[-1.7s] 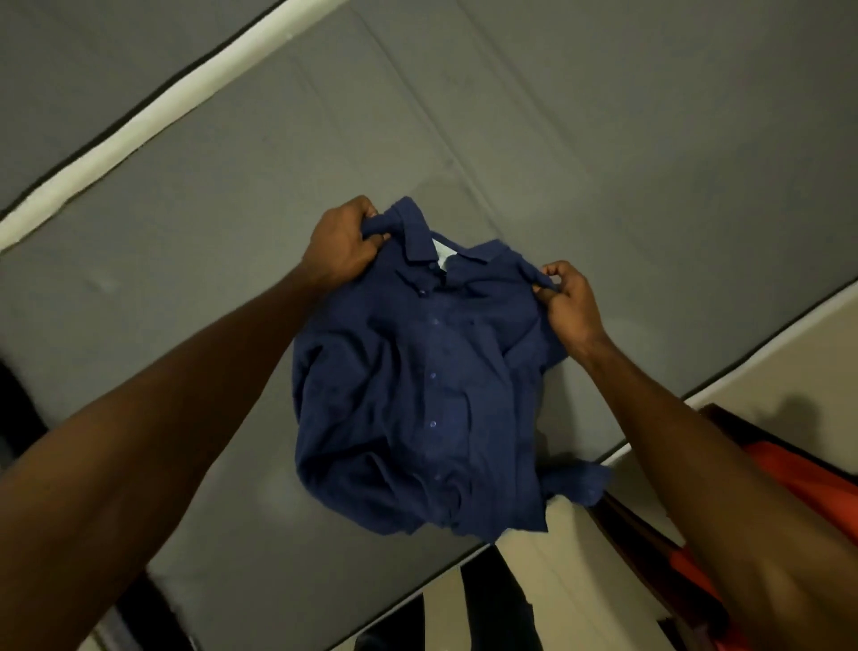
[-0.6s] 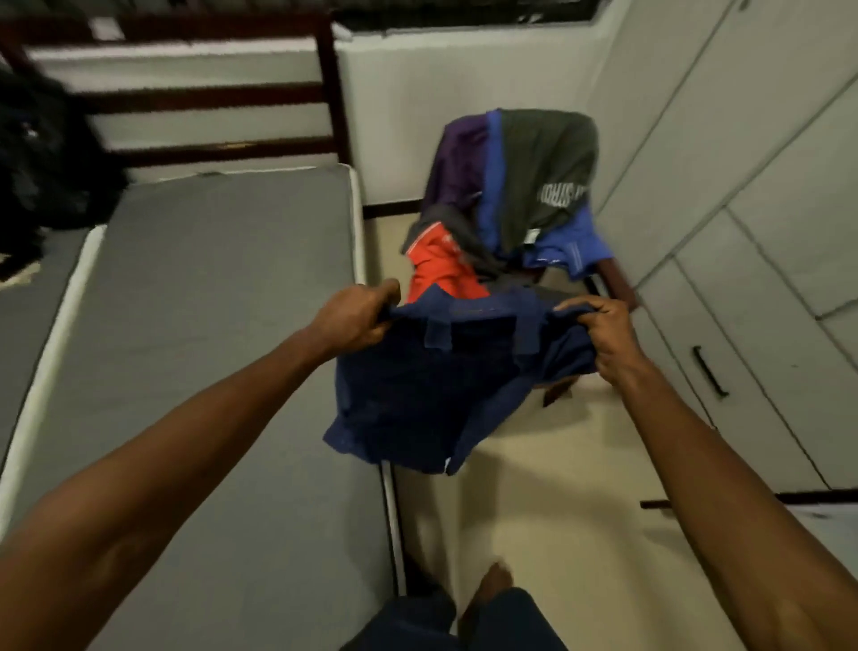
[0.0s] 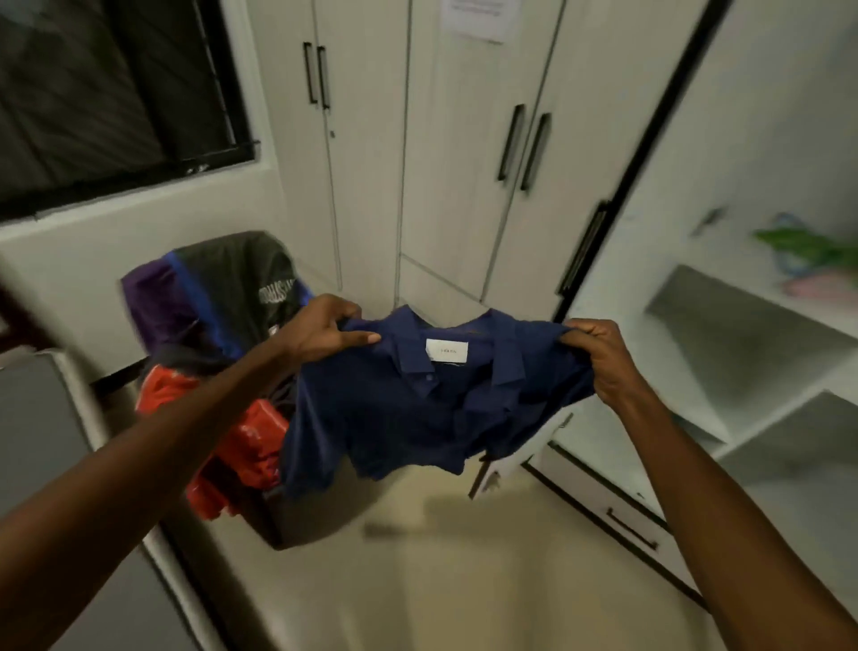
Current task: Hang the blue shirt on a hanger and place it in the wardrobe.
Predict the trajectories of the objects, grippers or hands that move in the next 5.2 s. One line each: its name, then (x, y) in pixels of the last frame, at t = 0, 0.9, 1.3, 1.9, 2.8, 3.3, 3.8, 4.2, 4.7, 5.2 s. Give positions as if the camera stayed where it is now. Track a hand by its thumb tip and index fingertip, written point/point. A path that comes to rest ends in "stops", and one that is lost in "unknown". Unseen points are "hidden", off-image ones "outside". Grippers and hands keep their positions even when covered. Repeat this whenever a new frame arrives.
navy blue button-up shirt: (436, 403) (756, 418) (824, 417) outside (840, 334) (846, 337) (849, 331) (839, 337) (838, 323) (842, 308)
left hand: (382, 338)/(350, 338) (758, 206)/(717, 217) outside/(793, 246) outside (837, 240)/(822, 231) (816, 256)/(837, 251) (847, 250)/(817, 253) (805, 248)/(817, 236) (844, 204)/(856, 202) (857, 177)/outside
right hand: (567, 342)/(556, 342) outside outside outside outside outside outside outside outside outside

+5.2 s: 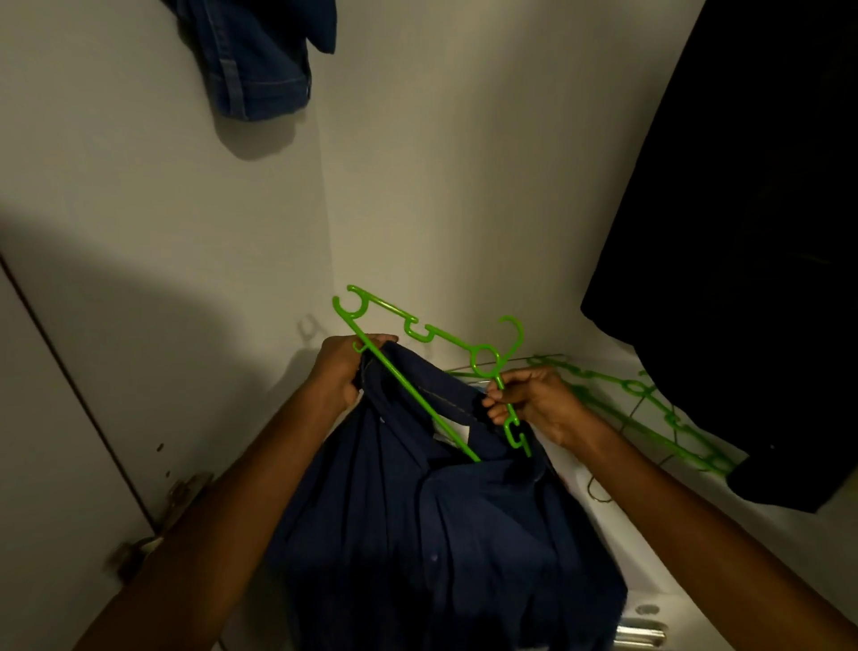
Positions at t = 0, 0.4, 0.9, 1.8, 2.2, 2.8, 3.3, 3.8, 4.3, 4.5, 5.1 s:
navy blue button-up shirt: (442, 537) (444, 532) (441, 524) (436, 519) (440, 510) (443, 532) (440, 556) (445, 562) (431, 559) (433, 558) (435, 564)
green plastic hanger: (459, 389) (480, 399) (485, 394) (480, 398) (468, 432) (435, 391) (432, 417) stops
left hand: (383, 345)/(392, 345) (368, 298)/(387, 333) (367, 318)/(378, 341) (353, 345)/(354, 332) (390, 313)/(380, 306) (420, 389)/(412, 373) (434, 458)/(424, 448) (418, 448)/(421, 447) (412, 444)/(413, 439) (410, 445)/(411, 440) (434, 443)/(436, 441)
right hand: (499, 401)/(493, 395) (526, 419)/(515, 413) (536, 417)/(517, 417) (505, 382)/(501, 394) (469, 418)/(479, 434) (433, 375)/(447, 385) (460, 445)/(492, 451) (487, 427)/(495, 435) (424, 456)/(444, 455) (445, 465)/(450, 462) (464, 453)/(467, 446)

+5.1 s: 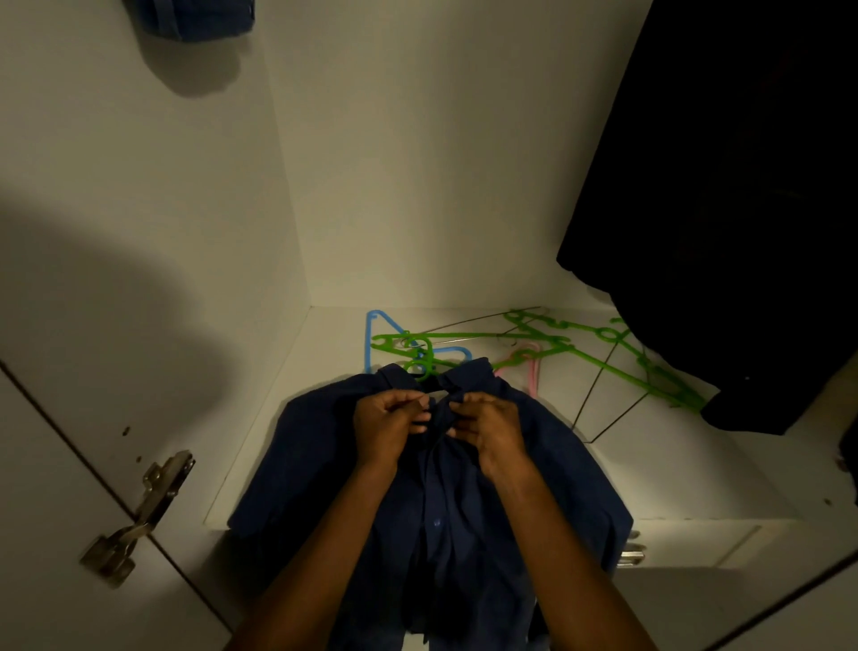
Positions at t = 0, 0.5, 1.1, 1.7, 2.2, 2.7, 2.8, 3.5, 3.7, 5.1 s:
left hand: (422, 402)/(423, 400) (419, 407)/(419, 401) (406, 401)/(407, 393) (415, 406)/(416, 399) (417, 408)/(422, 404) (414, 411)/(415, 405) (412, 411)/(414, 403) (418, 408)/(407, 392) (418, 411)/(410, 400) (410, 389)/(394, 409)
right hand: (453, 409)/(455, 402) (451, 404)/(457, 398) (469, 396)/(466, 394) (443, 405)/(440, 409) (432, 406)/(436, 420) (433, 413)/(424, 409) (432, 411)/(425, 405) (431, 417)/(426, 415) (433, 419)/(427, 418) (460, 396)/(460, 386)

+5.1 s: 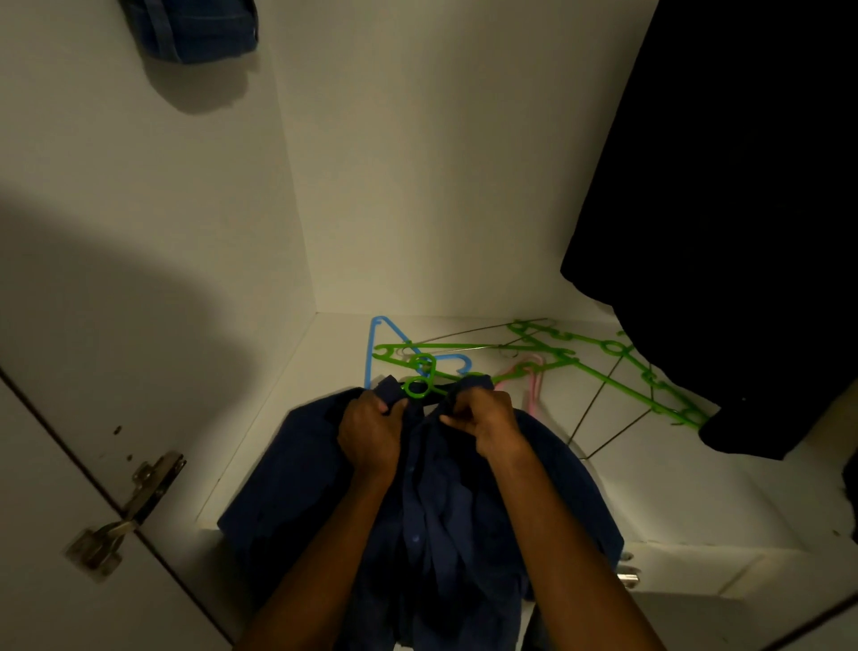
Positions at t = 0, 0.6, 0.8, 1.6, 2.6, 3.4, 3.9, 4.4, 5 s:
left hand: (403, 400)/(387, 419) (421, 418)/(412, 415) (423, 426)/(400, 398) (425, 403)/(416, 406) (412, 411)/(413, 406) (413, 404)/(412, 399) (405, 407)/(407, 395) stops
right hand: (453, 408)/(453, 398) (442, 419)/(445, 414) (445, 419)/(446, 414) (437, 417)/(449, 428) (425, 408)/(426, 409) (421, 411)/(417, 406) (412, 411)/(412, 403) (409, 411)/(413, 407) (407, 410)/(409, 411)

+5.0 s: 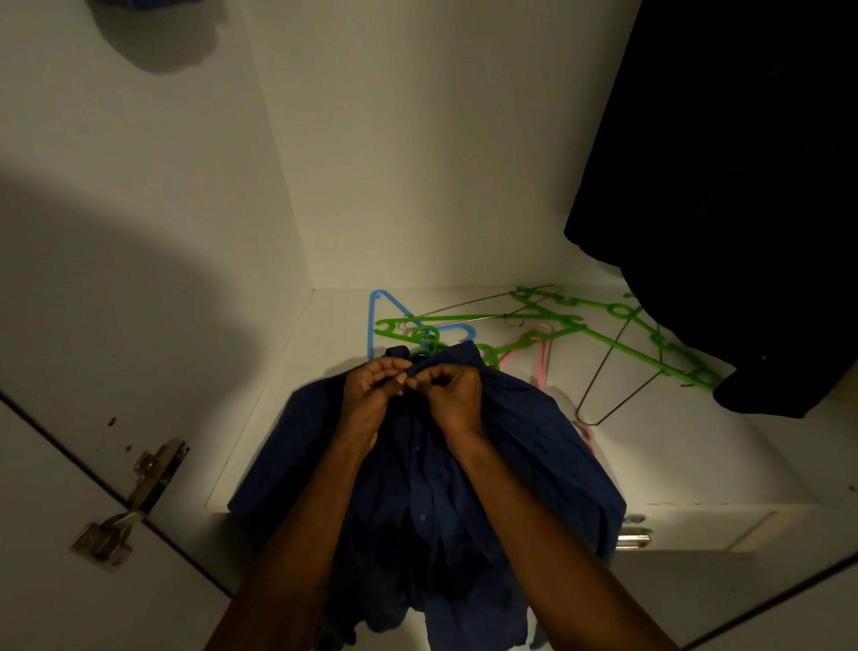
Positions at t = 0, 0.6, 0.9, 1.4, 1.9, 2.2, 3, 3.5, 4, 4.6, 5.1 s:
navy blue button-up shirt: (424, 507) (423, 507) (424, 507) (425, 509) (427, 502) (432, 498) (422, 482) (418, 532) (537, 586) (598, 624) (505, 424)
green plastic hanger: (425, 350) (425, 350) (425, 350) (425, 350) (432, 355) (429, 364) (416, 323) (437, 317) (575, 283) (802, 66) hidden
left hand: (403, 380)/(406, 368) (403, 380)/(401, 372) (407, 381)/(403, 374) (405, 381)/(405, 370) (431, 342)/(407, 338) (415, 366)/(410, 361) (424, 302)/(431, 285) (457, 296)/(461, 287) (539, 322)/(496, 279) (413, 191)/(261, 272) outside
right hand: (411, 383)/(414, 384) (414, 384)/(417, 385) (416, 388)/(418, 388) (417, 392)/(416, 391) (462, 400)/(500, 375) (478, 393)/(496, 387) (487, 355)/(501, 333) (520, 392)/(505, 331) (620, 301)/(634, 304) outside/(796, 235) outside

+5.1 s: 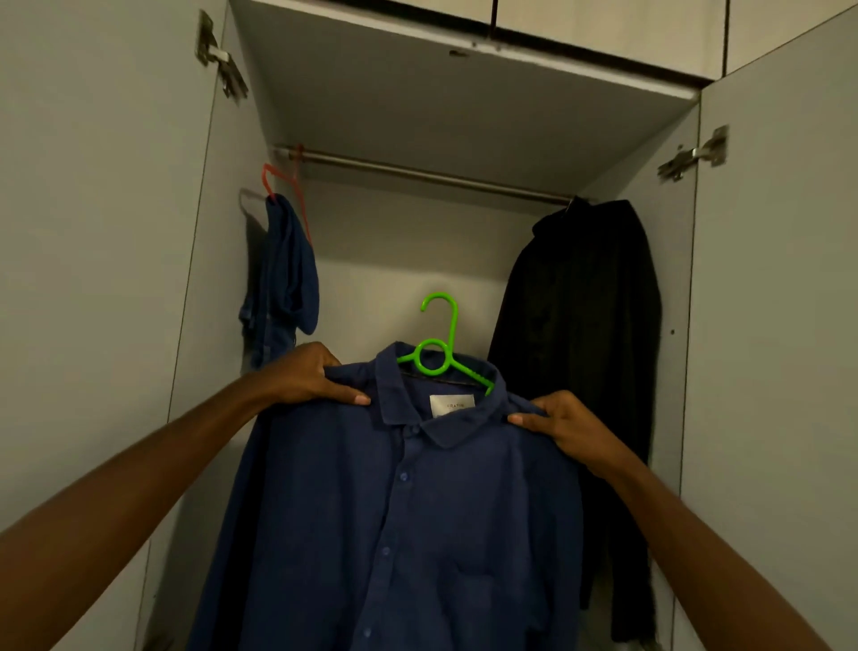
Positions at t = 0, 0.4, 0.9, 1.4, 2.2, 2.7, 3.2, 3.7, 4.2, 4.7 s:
navy blue button-up shirt: (409, 530) (411, 494) (419, 487) (456, 410) (543, 327) (551, 317) (549, 323) (550, 343) (546, 373) (548, 386)
green plastic hanger: (433, 368) (426, 325) (439, 327) (470, 289) (541, 227) (549, 216) (544, 231) (538, 234) (546, 232) (546, 232)
left hand: (368, 402)/(343, 404) (358, 354)/(312, 365) (353, 353)/(312, 359) (402, 319)/(361, 335) (469, 272)/(462, 288) (490, 257)/(486, 271) (494, 279)/(484, 291) (505, 308)/(495, 314) (519, 368)/(505, 387) (483, 503)/(463, 482)
right hand: (510, 415)/(520, 436) (516, 360)/(509, 373) (507, 368)/(537, 396) (562, 315)/(573, 344) (609, 218)/(623, 236) (605, 206)/(623, 220) (596, 223)/(619, 226) (593, 239)/(614, 230) (594, 323)/(620, 284) (565, 474)/(574, 429)

